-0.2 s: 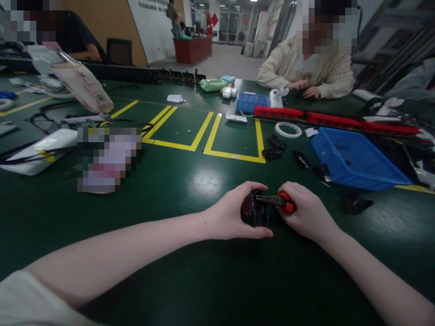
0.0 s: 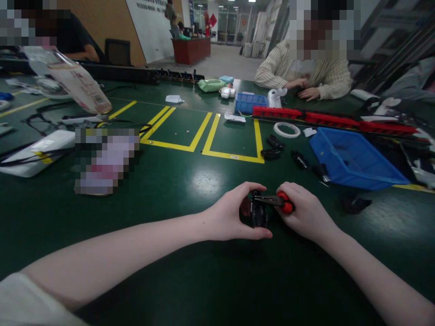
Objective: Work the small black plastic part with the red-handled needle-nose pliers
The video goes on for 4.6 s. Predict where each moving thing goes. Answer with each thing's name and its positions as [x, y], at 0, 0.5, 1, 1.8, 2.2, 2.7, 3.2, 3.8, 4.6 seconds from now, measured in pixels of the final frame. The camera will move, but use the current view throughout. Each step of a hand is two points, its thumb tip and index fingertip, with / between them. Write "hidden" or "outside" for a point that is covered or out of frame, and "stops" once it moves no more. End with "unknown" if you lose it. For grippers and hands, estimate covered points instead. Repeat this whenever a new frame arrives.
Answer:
red-handled needle-nose pliers: [280, 202] [285, 204] stops
left hand: [277, 242]/[267, 192] [272, 244]/[274, 199] [272, 245]/[271, 190] [274, 250]/[270, 196] [275, 251]/[269, 199] [275, 250]/[270, 198] [276, 249]/[270, 196] [276, 247]/[271, 197] [275, 244]/[272, 194]

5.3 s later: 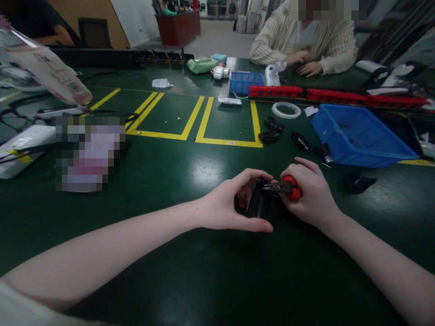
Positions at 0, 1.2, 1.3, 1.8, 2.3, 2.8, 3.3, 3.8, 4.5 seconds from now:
small black plastic part: [260, 200] [257, 197] [257, 199] [257, 198] [257, 195] [256, 198] [257, 198] [247, 199] [247, 186]
left hand: [275, 234]/[275, 182] [273, 229]/[270, 180] [272, 230]/[270, 182] [271, 231]/[272, 182] [272, 230]/[271, 177] [270, 232]/[269, 183] [269, 230]/[270, 182] [248, 174]/[271, 191] [262, 204]/[259, 177]

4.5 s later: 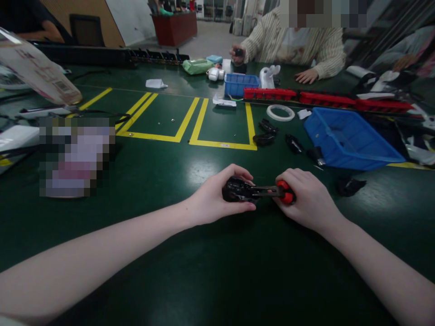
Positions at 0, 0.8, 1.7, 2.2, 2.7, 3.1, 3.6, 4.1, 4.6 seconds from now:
small black plastic part: [240, 190] [236, 192] [239, 193] [242, 193] [241, 192] [240, 192] [239, 192] [242, 192] [257, 156]
red-handled needle-nose pliers: [279, 192] [289, 185] [291, 198] [293, 196] [295, 195] [291, 195] [284, 194] [295, 186] [290, 185]
left hand: [255, 209]/[252, 181] [244, 202]/[247, 186] [243, 204]/[250, 184] [247, 204]/[250, 185] [246, 203]/[249, 185] [244, 202]/[249, 185] [245, 202]/[250, 185] [244, 202]/[248, 186] [258, 164]/[260, 154]
right hand: [276, 194]/[278, 190] [294, 199]/[299, 171] [300, 210]/[307, 187] unknown

